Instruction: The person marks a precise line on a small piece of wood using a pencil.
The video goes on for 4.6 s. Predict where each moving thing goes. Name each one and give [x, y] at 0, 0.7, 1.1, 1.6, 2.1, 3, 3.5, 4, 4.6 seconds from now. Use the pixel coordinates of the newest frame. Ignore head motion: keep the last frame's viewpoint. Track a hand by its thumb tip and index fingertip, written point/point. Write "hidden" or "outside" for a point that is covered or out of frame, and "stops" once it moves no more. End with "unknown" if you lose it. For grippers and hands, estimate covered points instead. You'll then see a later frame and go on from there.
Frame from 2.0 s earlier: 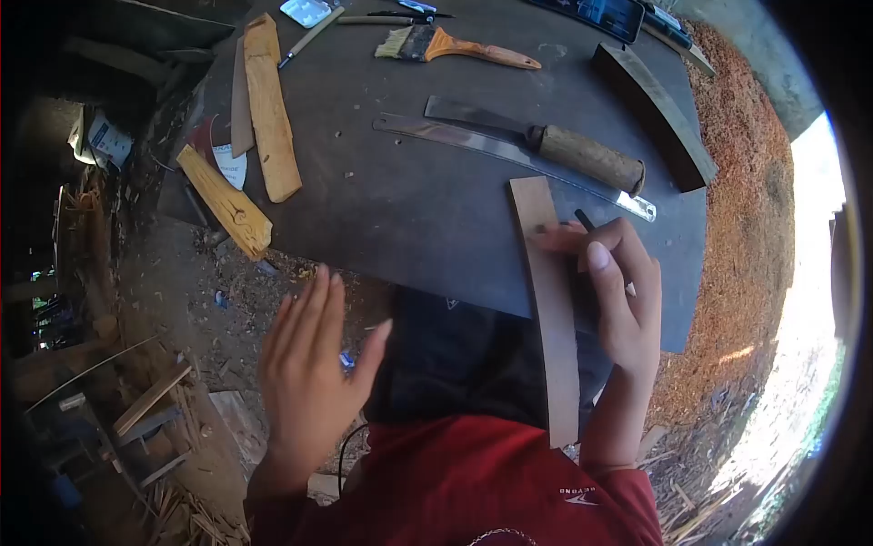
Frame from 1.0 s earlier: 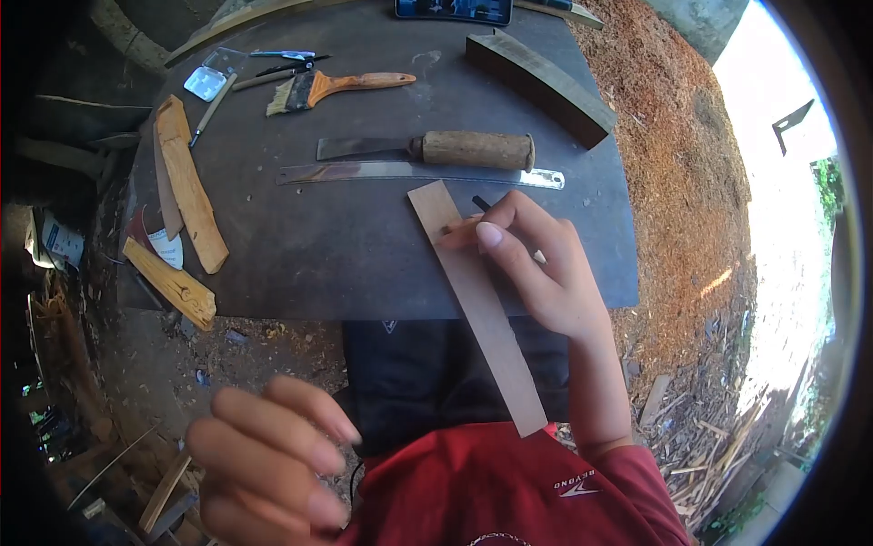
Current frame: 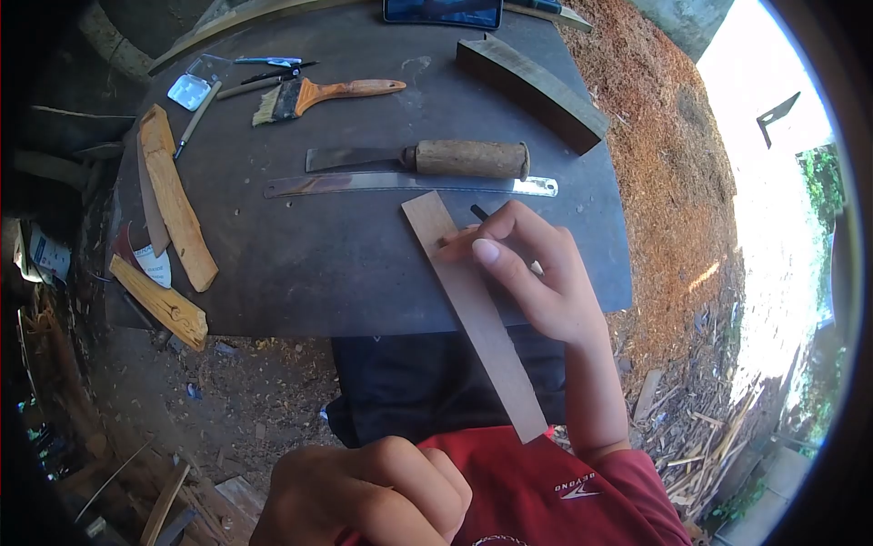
short black pencil: [506, 239] [509, 235] [508, 233] [508, 231] [534, 216] [524, 232] [523, 236] [524, 235] [519, 214]
left hand: outside [441, 315]/[443, 278] [440, 291]/[442, 255] [429, 274]/[428, 233] [422, 275]/[434, 242] stops
right hand: [477, 247]/[478, 250] [481, 243]/[477, 244] [482, 240]/[480, 248] [483, 238]/[479, 244] [541, 204]/[491, 215] [497, 229]/[484, 211] [489, 237]/[484, 221] [487, 239]/[490, 223] [485, 218]/[487, 203]

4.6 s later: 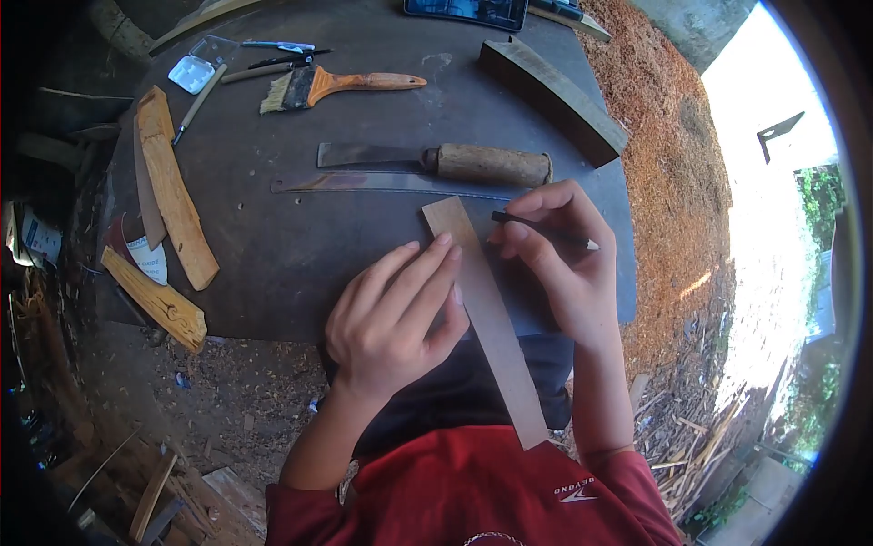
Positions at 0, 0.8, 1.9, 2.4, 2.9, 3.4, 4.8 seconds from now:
thin flat wooden strip: [491, 321] [492, 317] [484, 321] [477, 332] [479, 330] [479, 346] [471, 383]
left hand: [441, 284]/[454, 253] [472, 297]/[465, 227] [472, 308]/[476, 228] [473, 315]/[477, 246] [477, 313]/[478, 244] [479, 321]/[478, 264] [443, 337]/[454, 290]
right hand: [510, 232]/[512, 215] [509, 224]/[515, 209] [510, 224]/[515, 209] [506, 225]/[513, 210] [504, 223]/[511, 209] [503, 223]/[509, 209] [511, 241]/[515, 235]

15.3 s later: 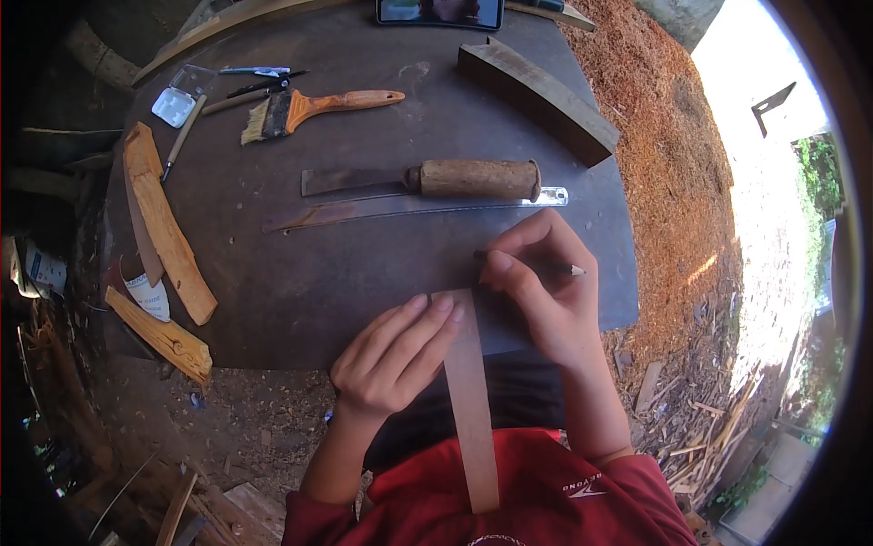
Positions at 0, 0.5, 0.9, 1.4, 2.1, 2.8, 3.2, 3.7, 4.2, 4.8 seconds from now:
thin flat wooden strip: [471, 403] [470, 403] [470, 398] [472, 375] [472, 380] [472, 379] [471, 375] [472, 375] [473, 371] [477, 381]
left hand: [427, 332]/[453, 310] [430, 328]/[453, 308] [431, 327]/[452, 300] [434, 317]/[448, 274] [438, 326]/[450, 287] [430, 336]/[452, 305] [431, 338]/[451, 306] [424, 336]/[452, 302] stops

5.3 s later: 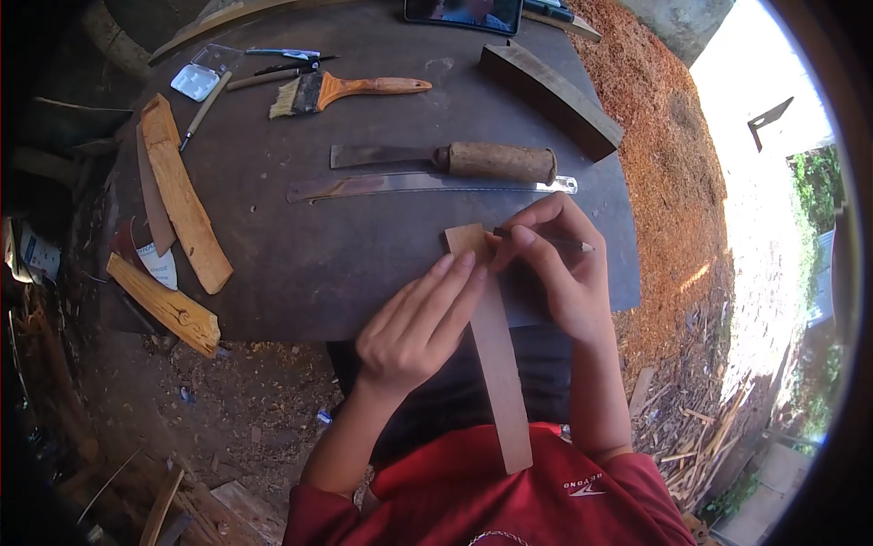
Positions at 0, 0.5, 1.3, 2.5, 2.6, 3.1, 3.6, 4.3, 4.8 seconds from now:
left hand: [440, 311]/[478, 268] [446, 294]/[475, 269] [460, 293]/[473, 274] [466, 301]/[481, 283] [466, 301]/[480, 284] stops

